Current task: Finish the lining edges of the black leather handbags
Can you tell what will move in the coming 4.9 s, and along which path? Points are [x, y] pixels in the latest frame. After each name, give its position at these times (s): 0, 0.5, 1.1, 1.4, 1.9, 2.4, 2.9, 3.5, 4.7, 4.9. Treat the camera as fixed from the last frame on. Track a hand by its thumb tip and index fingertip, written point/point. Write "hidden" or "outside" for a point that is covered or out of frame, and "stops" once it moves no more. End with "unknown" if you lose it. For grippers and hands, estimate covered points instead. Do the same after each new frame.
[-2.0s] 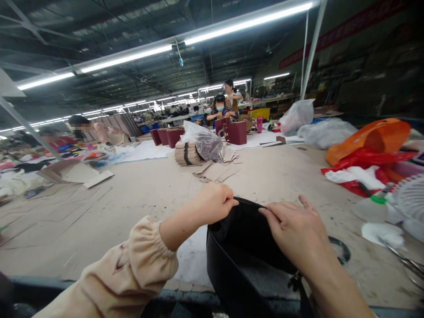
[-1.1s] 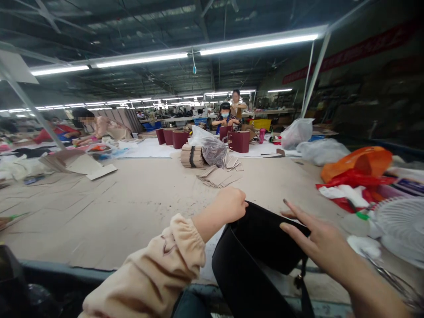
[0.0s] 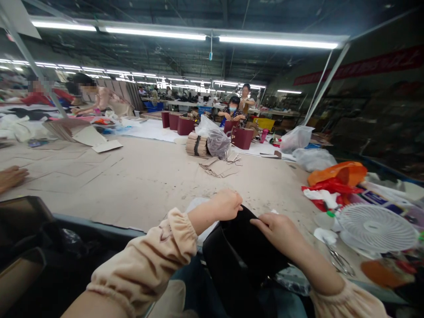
black leather handbag: [242, 254] [246, 248] [250, 242] [253, 250] [254, 251] [251, 247] [251, 246] [252, 246] [247, 248] [246, 247]
left hand: [242, 207]/[236, 209] [243, 206]/[239, 208] [247, 211]/[239, 205] [243, 215]/[238, 211] [240, 205]/[236, 208] [241, 203]/[238, 205] [240, 203]/[237, 207] [233, 210]/[238, 204] [240, 201]/[236, 203] [239, 201]/[236, 203]
right hand: [255, 219]/[261, 227] [246, 210]/[254, 223] [247, 208]/[252, 221] [248, 213]/[254, 226] [249, 211]/[256, 226] [245, 212]/[252, 219] [245, 206]/[249, 216] [247, 203]/[249, 214] [246, 204]/[248, 217] [246, 205]/[248, 217]

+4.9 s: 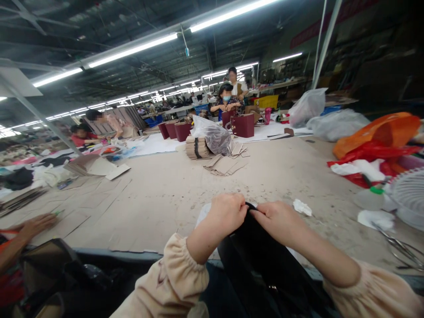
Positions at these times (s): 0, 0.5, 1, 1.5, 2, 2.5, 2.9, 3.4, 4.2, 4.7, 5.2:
black leather handbag: [263, 265] [261, 264] [263, 262] [261, 260] [253, 260] [255, 262] [255, 263] [252, 261] [253, 259] stops
left hand: [244, 206]/[242, 209] [247, 204]/[245, 206] [247, 205]/[245, 207] [246, 224]/[239, 195] [225, 219]/[225, 203] [232, 218]/[233, 218] [231, 216]/[234, 218] [238, 214]/[237, 209] [239, 204]/[240, 206] stops
right hand: [254, 209]/[260, 223] [254, 210]/[265, 225] [254, 208]/[262, 220] [255, 205]/[261, 216] [249, 207]/[256, 219] [251, 208]/[256, 220] [251, 209]/[257, 220] [249, 209]/[256, 220] [251, 210]/[258, 220] [248, 212]/[257, 220] [251, 206]/[256, 214]

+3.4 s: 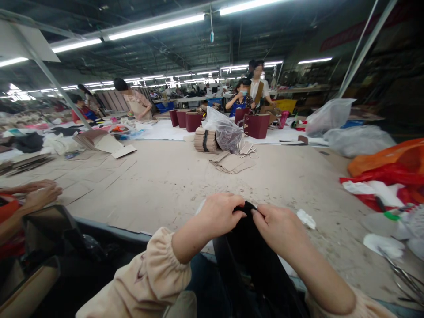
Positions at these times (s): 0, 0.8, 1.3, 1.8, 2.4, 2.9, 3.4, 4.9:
left hand: [243, 213]/[243, 209] [246, 203]/[246, 206] [246, 203]/[245, 204] [245, 203]/[246, 204] [241, 210]/[236, 212] [236, 211]/[235, 208] [226, 218]/[228, 208] [233, 207]/[231, 213]
right hand: [256, 210]/[261, 223] [258, 212]/[263, 224] [254, 213]/[262, 223] [258, 208]/[261, 217] [255, 205]/[259, 216] [249, 210]/[252, 217] [248, 207]/[251, 215] [248, 206]/[241, 198]

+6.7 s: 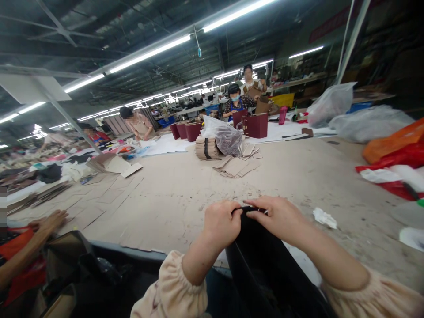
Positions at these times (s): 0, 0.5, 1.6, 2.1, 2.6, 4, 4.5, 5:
black leather handbag: [266, 267] [266, 266] [266, 266] [268, 267] [267, 267] [248, 265] [247, 261] [249, 259]
left hand: [239, 210]/[243, 209] [239, 210]/[244, 211] [238, 212]/[239, 215] [241, 211]/[241, 219] [232, 219]/[232, 222] [229, 208]/[223, 212] [230, 205]/[225, 209] [230, 204]/[227, 212]
right hand: [252, 212]/[246, 202] [252, 207]/[249, 211] [249, 208]/[251, 213] [252, 210]/[246, 209] [244, 210]/[245, 215] [245, 206]/[250, 212] [244, 205]/[249, 212] [243, 206]/[241, 205]

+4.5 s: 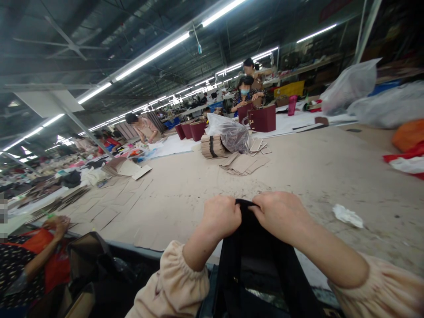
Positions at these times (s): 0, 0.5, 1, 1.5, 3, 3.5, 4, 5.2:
black leather handbag: [260, 265] [262, 263] [261, 262] [259, 266] [270, 278] [266, 291] [268, 284] [263, 277]
left hand: [238, 205]/[232, 209] [238, 205]/[235, 212] [240, 209]/[236, 213] [238, 205]/[234, 208] [240, 213]/[234, 214] [245, 213]/[236, 208] [245, 211]/[234, 207] [233, 212]/[227, 210]
right hand: [253, 205]/[259, 212] [251, 206]/[250, 204] [247, 201]/[255, 206] [246, 201]/[253, 206] [271, 208]/[278, 215] [271, 255]/[302, 268] [265, 217]/[278, 219] [256, 208]/[264, 206]

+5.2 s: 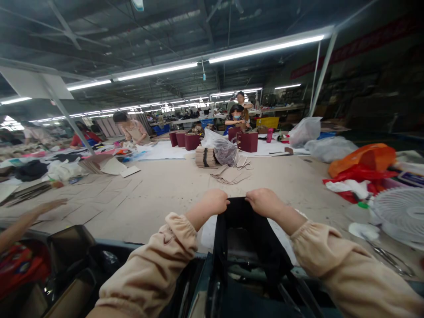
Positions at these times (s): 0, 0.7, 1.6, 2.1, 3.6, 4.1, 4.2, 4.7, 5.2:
black leather handbag: [248, 247] [249, 247] [252, 242] [256, 241] [258, 246] [244, 252] [246, 252] [248, 247] [248, 244]
left hand: [229, 203]/[224, 204] [229, 203]/[223, 206] [231, 200]/[225, 201] [231, 198]/[227, 200] [244, 312]/[251, 315] outside/[273, 299] outside/[274, 303] outside/[275, 317] [279, 316]/outside

